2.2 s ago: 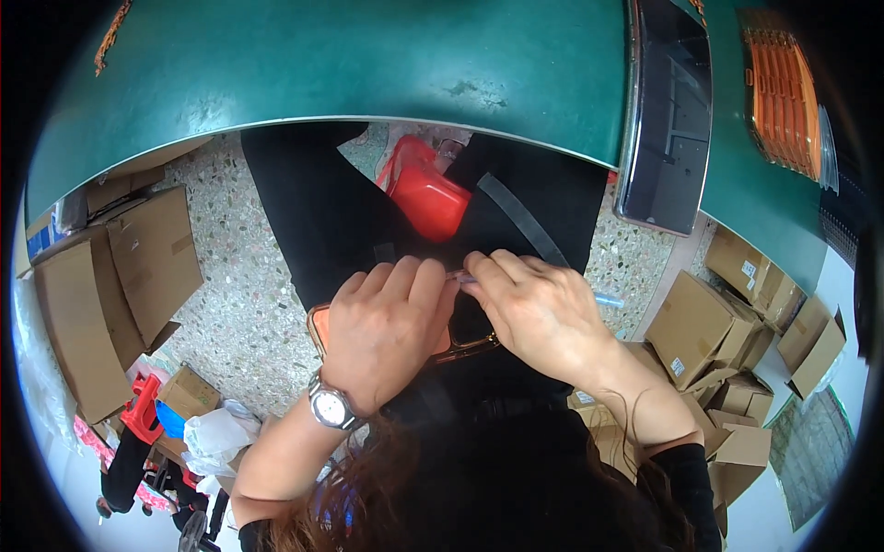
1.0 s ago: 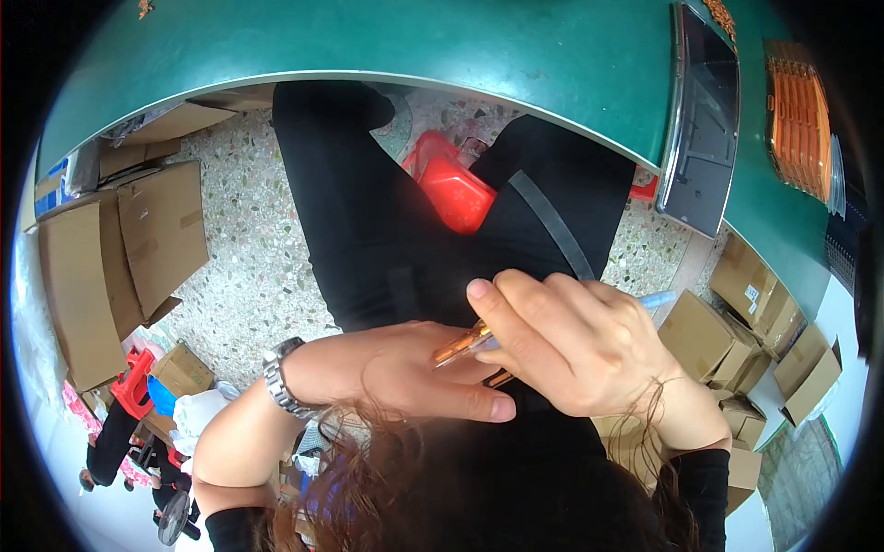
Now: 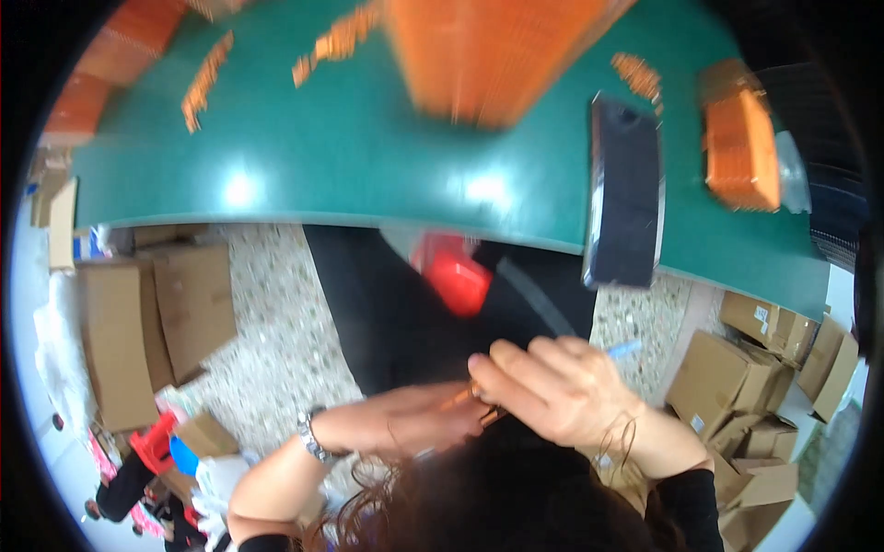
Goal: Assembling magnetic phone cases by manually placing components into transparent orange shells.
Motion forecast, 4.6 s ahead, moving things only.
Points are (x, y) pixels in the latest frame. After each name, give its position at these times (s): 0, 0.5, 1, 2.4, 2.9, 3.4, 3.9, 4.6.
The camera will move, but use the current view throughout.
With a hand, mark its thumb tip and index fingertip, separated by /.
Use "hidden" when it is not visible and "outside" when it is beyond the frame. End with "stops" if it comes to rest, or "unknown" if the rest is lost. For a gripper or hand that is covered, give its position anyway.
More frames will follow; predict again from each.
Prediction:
transparent orange magnetic phone case: (754, 138) (754, 138) (754, 138) (754, 138) (750, 136) (817, 153) (494, 361) (499, 353)
light blue pen-like tool: (566, 367) (796, 277) (739, 261) (741, 260) (762, 210) (720, 274) (615, 381) (669, 122)
right hand: (506, 390)/(485, 362) (789, 277)/(798, 240) (746, 243)/(744, 233) (745, 240)/(742, 235) (716, 169)/(772, 156) (804, 250)/(800, 176) (553, 421)/(598, 300) (660, 119)/(666, 122)

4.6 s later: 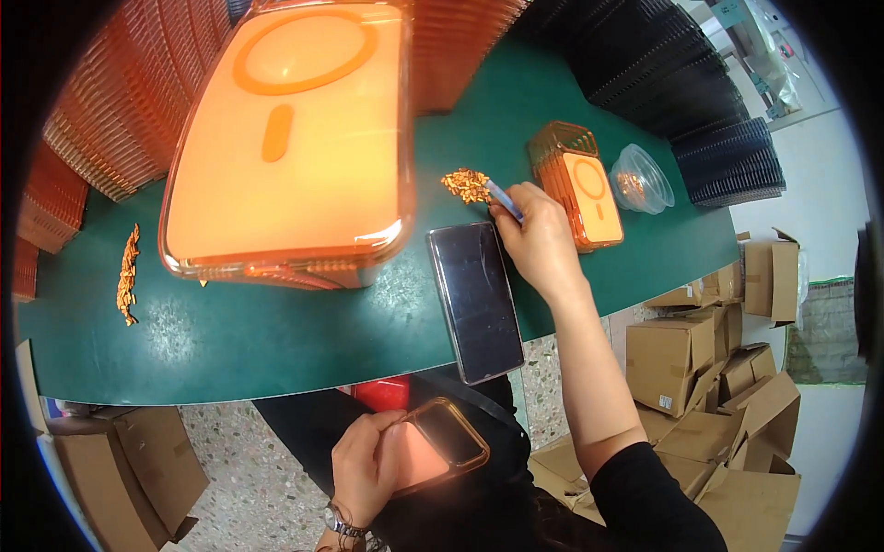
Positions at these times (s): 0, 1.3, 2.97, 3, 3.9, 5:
transparent orange magnetic phone case: (421, 448) (413, 463) (400, 478) (401, 480) (395, 475) (400, 465)
light blue pen-like tool: (508, 204) (576, 290) (443, 422) (447, 420) (390, 463) (267, 297)
left hand: (396, 428)/(396, 415) (391, 440)/(389, 430) (398, 447)/(382, 451) (398, 446)/(382, 451) (386, 455)/(377, 460) (381, 447)/(375, 451)
right hand: (500, 206)/(506, 205) (541, 284)/(540, 282) (420, 441)/(403, 422) (422, 441)/(405, 419) (367, 450)/(337, 411) (265, 294)/(255, 285)

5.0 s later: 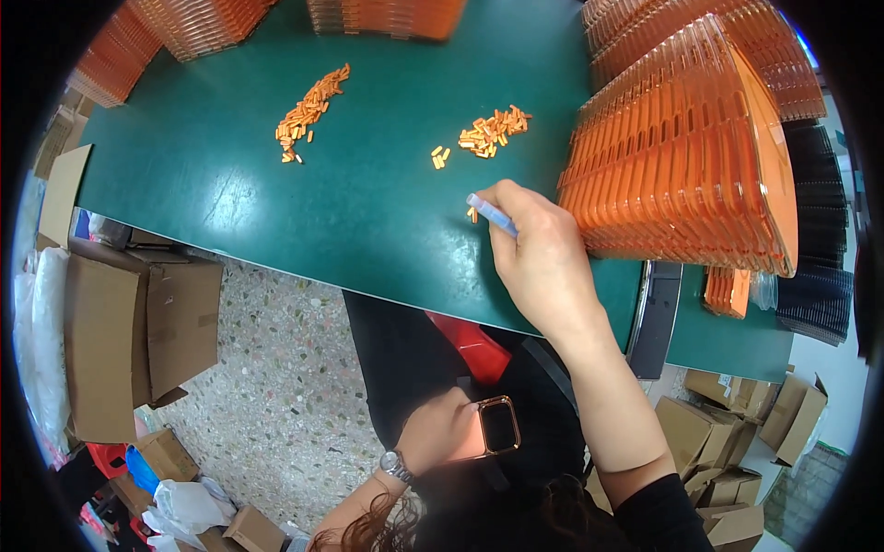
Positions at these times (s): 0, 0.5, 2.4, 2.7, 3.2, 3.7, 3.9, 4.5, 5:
transparent orange magnetic phone case: (470, 431) (465, 436) (481, 448) (466, 440) (453, 427) (458, 413) (456, 413) (441, 429) (492, 432)
light blue pen-like tool: (497, 218) (555, 409) (546, 409) (534, 406) (516, 389) (369, 129) (343, 127) (359, 386) (545, 396)
left hand: (471, 407)/(460, 408) (458, 408)/(459, 408) (485, 420)/(474, 420) (470, 415)/(464, 415) (443, 412)/(443, 405) (451, 392)/(450, 389) (447, 392)/(446, 393) (442, 412)/(445, 401) (487, 404)/(487, 401)
right hand: (497, 214)/(489, 199) (505, 404)/(508, 401) (510, 422)/(507, 400) (497, 415)/(496, 400) (461, 409)/(465, 401) (347, 138)/(342, 126) (334, 133)/(333, 128) (364, 383)/(348, 367) (518, 406)/(523, 397)

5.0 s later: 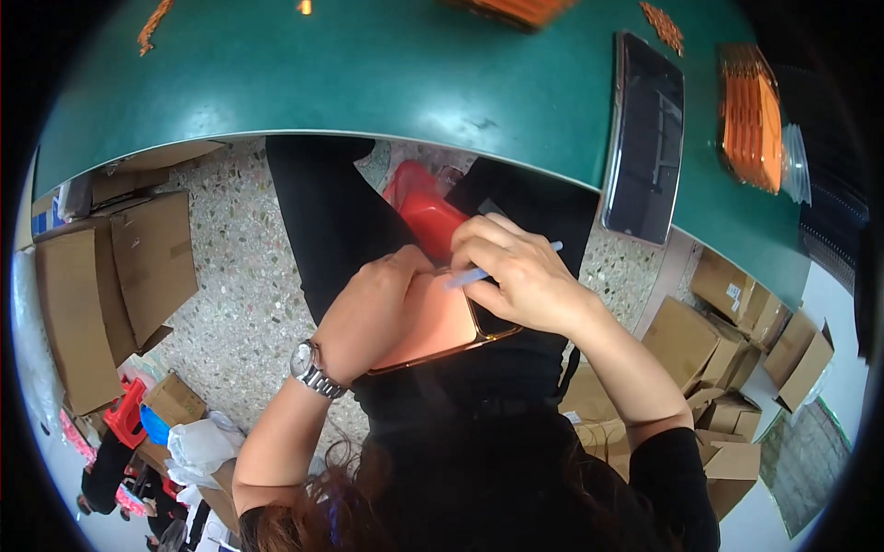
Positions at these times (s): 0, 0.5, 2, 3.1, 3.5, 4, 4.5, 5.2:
transparent orange magnetic phone case: (767, 121) (767, 121) (767, 121) (767, 121) (803, 106) (407, 257) (384, 277) (374, 287)
light blue pen-like tool: (500, 266) (492, 274) (753, 259) (758, 232) (758, 232) (765, 250) (172, 30) (176, 31)
right hand: (463, 280)/(468, 267) (459, 288)/(457, 267) (751, 258)/(758, 245) (756, 218)/(758, 220) (756, 216)/(758, 219) (761, 233)/(763, 227) (144, 52)/(175, 39) (142, 81)/(164, 76)

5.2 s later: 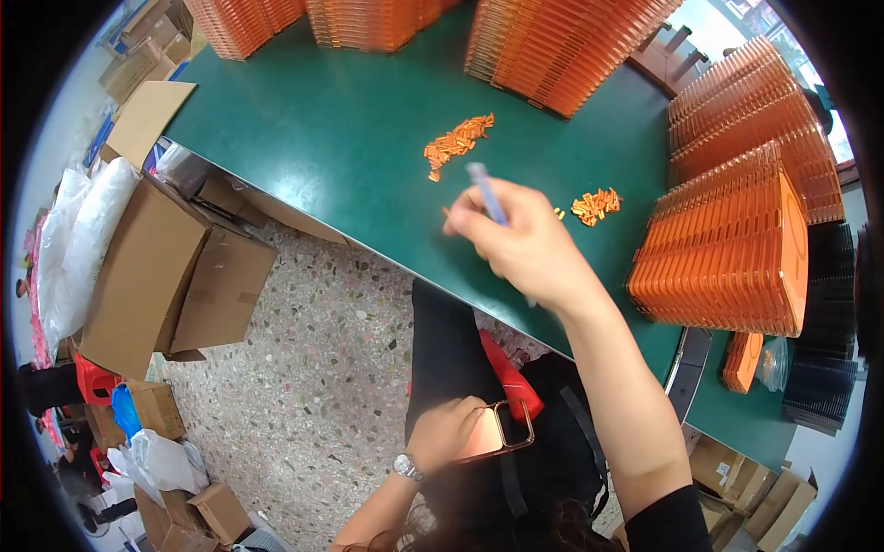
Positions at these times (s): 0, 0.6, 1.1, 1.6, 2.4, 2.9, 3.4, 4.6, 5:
transparent orange magnetic phone case: (479, 432) (523, 453) (528, 458) (516, 454) (502, 461) (492, 455) (498, 447) (519, 467) (515, 460)
light blue pen-like tool: (495, 210) (612, 434) (583, 433) (573, 433) (569, 441) (585, 389) (584, 287) (578, 439) (577, 438)
left hand: (479, 411)/(480, 406) (516, 425)/(509, 421) (534, 430)/(536, 423) (525, 431)/(526, 426) (521, 440)/(509, 437) (499, 429)/(503, 423) (501, 423)/(502, 418) (533, 437)/(531, 436) (535, 434)/(526, 432)
right hand: (451, 222)/(461, 231) (568, 455)/(567, 448) (561, 436)/(566, 427) (554, 437)/(554, 425) (533, 444)/(534, 431) (587, 371)/(578, 339) (580, 283)/(576, 270) (551, 441)/(559, 432) (551, 442)/(554, 424)

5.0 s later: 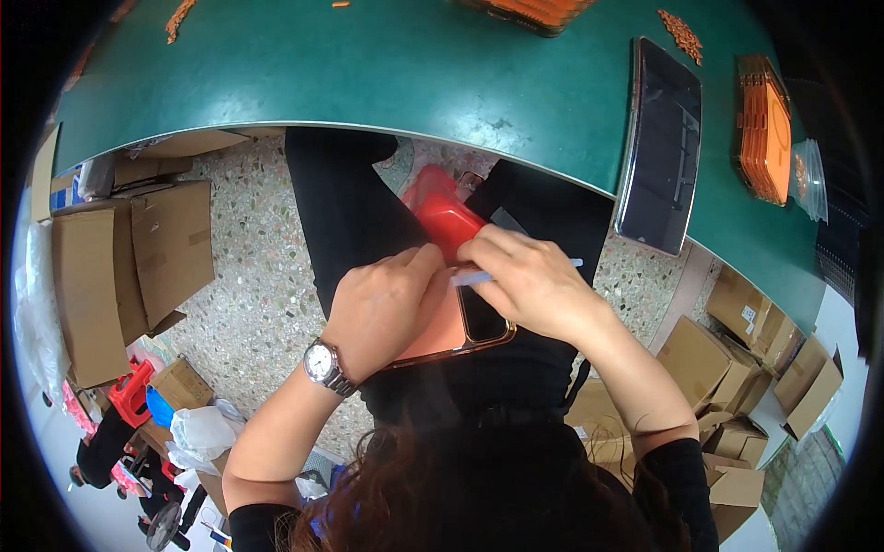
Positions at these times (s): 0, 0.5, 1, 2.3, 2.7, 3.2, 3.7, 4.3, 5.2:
transparent orange magnetic phone case: (431, 317) (429, 319) (449, 328) (441, 309) (444, 311) (443, 323) (451, 338) (443, 342) (437, 325)
light blue pen-like tool: (514, 272) (529, 280) (554, 307) (714, 156) (718, 145) (731, 140) (541, 308) (517, 314) (552, 306)
left hand: (440, 275)/(427, 273) (444, 288)/(432, 283) (451, 288)/(455, 273) (454, 281)/(458, 276) (457, 282)/(460, 277) (454, 285)/(460, 279) (465, 298)/(468, 293) (466, 305)/(457, 300) (478, 299)/(459, 298)
right hand: (472, 283)/(469, 255) (470, 293)/(471, 265) (497, 310)/(498, 264) (711, 141)/(709, 139) (709, 137)/(708, 136) (715, 133)/(713, 138) (504, 317)/(509, 303) (495, 316)/(495, 296) (500, 308)/(504, 280)

